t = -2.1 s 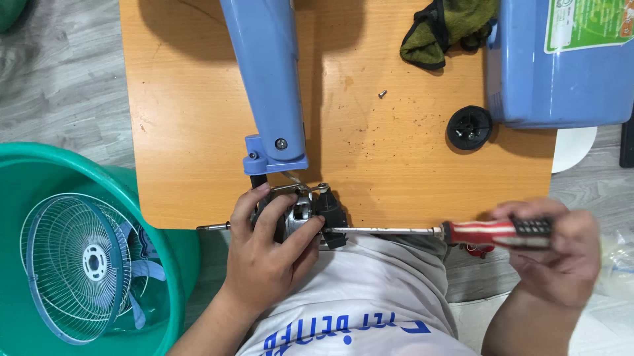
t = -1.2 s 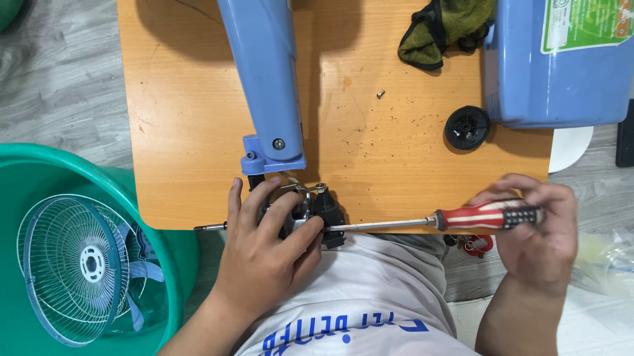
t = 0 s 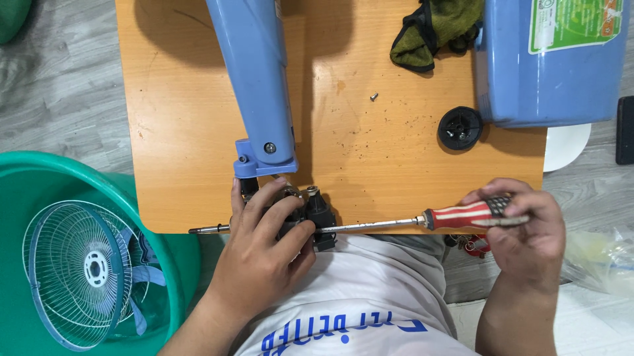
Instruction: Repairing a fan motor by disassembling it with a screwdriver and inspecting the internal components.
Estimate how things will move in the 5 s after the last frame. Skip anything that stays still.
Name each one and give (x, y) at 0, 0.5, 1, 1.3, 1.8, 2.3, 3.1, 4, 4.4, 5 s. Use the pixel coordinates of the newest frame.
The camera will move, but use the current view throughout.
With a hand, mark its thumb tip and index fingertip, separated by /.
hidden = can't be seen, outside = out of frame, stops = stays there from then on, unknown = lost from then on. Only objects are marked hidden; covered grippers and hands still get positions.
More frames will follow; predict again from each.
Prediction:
red and white flag-pattern screwdriver: (430, 220) (443, 206) (463, 206) (461, 206) (485, 198) (512, 203) (511, 211) (503, 198) (496, 195) (473, 187)
fan motor on blue stand: (285, 220) (286, 217) (285, 217) (284, 218) (291, 228) (296, 235) (296, 235) (291, 222) stops
left hand: (312, 242)/(309, 231) (313, 238)/(311, 225) (315, 241)/(313, 228) (319, 243)/(316, 234) (325, 217)/(324, 207) (368, 137)/(358, 143) (332, 186)/(329, 171) (318, 255)/(316, 218) (315, 247)/(308, 218) (307, 245)/(307, 217)
right hand: (491, 229)/(513, 210) (518, 205)/(532, 194) (541, 195)/(548, 184) (540, 195)/(547, 182) (553, 188)/(557, 173) (571, 183)/(572, 174) (570, 184)/(570, 175) (563, 177)/(563, 166) (562, 176)/(562, 166) (547, 180)/(550, 167)

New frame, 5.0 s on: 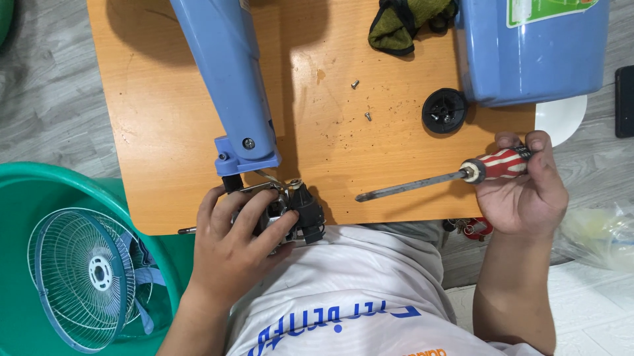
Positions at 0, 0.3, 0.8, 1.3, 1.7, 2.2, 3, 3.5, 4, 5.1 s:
red and white flag-pattern screwdriver: (462, 174) (463, 171) (461, 172) (463, 171) (471, 178) (486, 189) (462, 190) (433, 193) (427, 187) (403, 168)
fan motor on blue stand: (277, 216) (275, 212) (275, 215) (274, 217) (267, 222) (244, 226) (251, 225) (263, 221) stops
left hand: (295, 240)/(292, 211) (276, 231)/(291, 207) (277, 233)/(292, 209) (269, 234)/(286, 207) (248, 255)/(274, 207) (216, 270)/(252, 208) (237, 252)/(260, 210) (258, 233)/(275, 211) (261, 231)/(277, 208) (283, 234)/(274, 209)
right hand: (536, 163)/(538, 148) (537, 160)/(538, 146) (533, 159)/(532, 148) (535, 158)/(534, 147) (536, 158)/(533, 148) (541, 160)/(536, 152) (531, 170)/(528, 153) (518, 173)/(513, 155) (513, 171)/(509, 155) (450, 199)/(471, 178)

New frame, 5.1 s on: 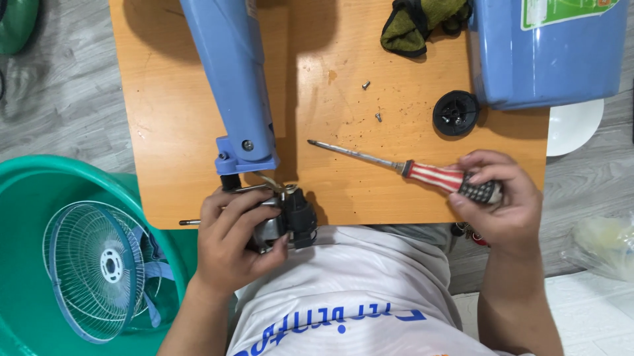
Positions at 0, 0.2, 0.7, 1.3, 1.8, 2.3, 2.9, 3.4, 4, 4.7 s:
red and white flag-pattern screwdriver: (407, 170) (395, 175) (384, 175) (375, 177) (355, 182) stops
fan motor on blue stand: (269, 220) (261, 223) (258, 225) (253, 228) (247, 229) stops
left hand: (285, 234)/(276, 209) (276, 240)/(262, 220) (274, 242)/(266, 216) stops
right hand: (454, 201)/(476, 180) (429, 208)/(444, 191) (416, 208)/(418, 198) (397, 195)/(404, 187) (363, 125)/(361, 115) (369, 116)/(361, 116) (368, 112)/(365, 110) (368, 113)/(364, 111) (377, 115)/(372, 106) (371, 117)/(368, 118)

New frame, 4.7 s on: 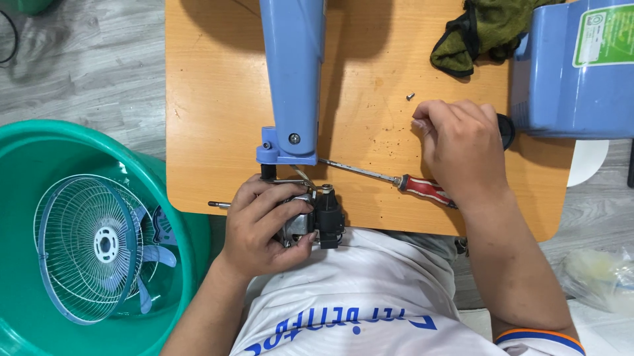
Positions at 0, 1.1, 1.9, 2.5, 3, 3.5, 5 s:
red and white flag-pattern screwdriver: (402, 182) (402, 182) (402, 182) (402, 182) (402, 182) (402, 182) (435, 238)
fan motor on blue stand: (296, 217) (295, 217) (295, 218) (295, 217) (295, 219) (296, 231) (292, 224)
left hand: (318, 230)/(313, 208) (316, 229)/(306, 211) (316, 229)/(307, 211) (314, 230)/(313, 208) (315, 231)/(313, 210) (311, 242)/(310, 218) (308, 242)/(312, 214)
right hand: (419, 122)/(417, 122) (317, 220)/(317, 215) (314, 221)/(317, 211) (315, 221)/(317, 216) (327, 224)/(328, 216) (456, 228)/(475, 196) (509, 246)/(514, 235)

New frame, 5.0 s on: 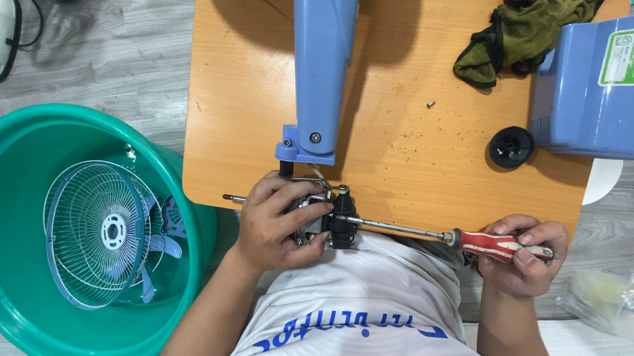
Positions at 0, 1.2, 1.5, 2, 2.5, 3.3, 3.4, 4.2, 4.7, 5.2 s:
red and white flag-pattern screwdriver: (451, 238) (455, 249) (457, 247) (460, 247) (461, 247) (468, 249) (470, 251) (473, 246) (462, 229) (461, 231)
left hand: (324, 234)/(330, 207) (330, 234)/(330, 208) (336, 228)/(333, 210) (337, 223)/(335, 204) (338, 228)/(338, 220) (339, 230)/(340, 223) (339, 230)/(341, 224) (338, 230)/(342, 222) (339, 231)/(336, 203) (338, 232)/(334, 211)
right hand: (522, 252)/(529, 242) (532, 270)/(545, 261) (537, 271)/(547, 259) (539, 265)/(545, 255) (538, 264)/(541, 251) (541, 267)/(554, 254) (552, 275)/(562, 258) (547, 272)/(584, 252) (533, 244)/(554, 230) (533, 248)/(555, 235)

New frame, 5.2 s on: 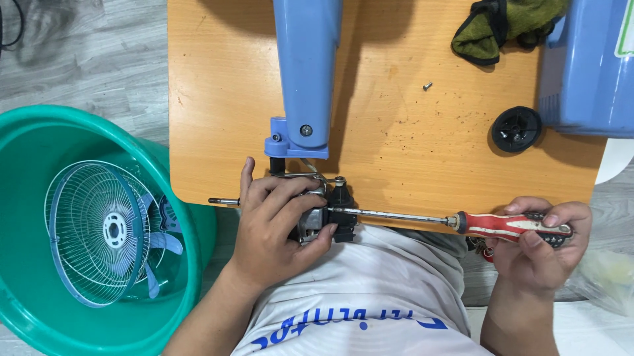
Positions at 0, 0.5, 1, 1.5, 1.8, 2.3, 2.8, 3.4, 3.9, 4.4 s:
left hand: (329, 227)/(324, 205) (325, 229)/(323, 205) (324, 229)/(323, 205) (320, 230)/(320, 205) (321, 229)/(320, 204) (317, 234)/(318, 208) stops
right hand: (531, 236)/(554, 222) (549, 248)/(564, 215) (551, 239)/(573, 207) (569, 271)/(556, 226) (577, 264)/(592, 235) (570, 247)/(546, 213) (556, 264)/(569, 222) (579, 241)/(543, 202) (550, 252)/(571, 218) (573, 258)/(552, 221)

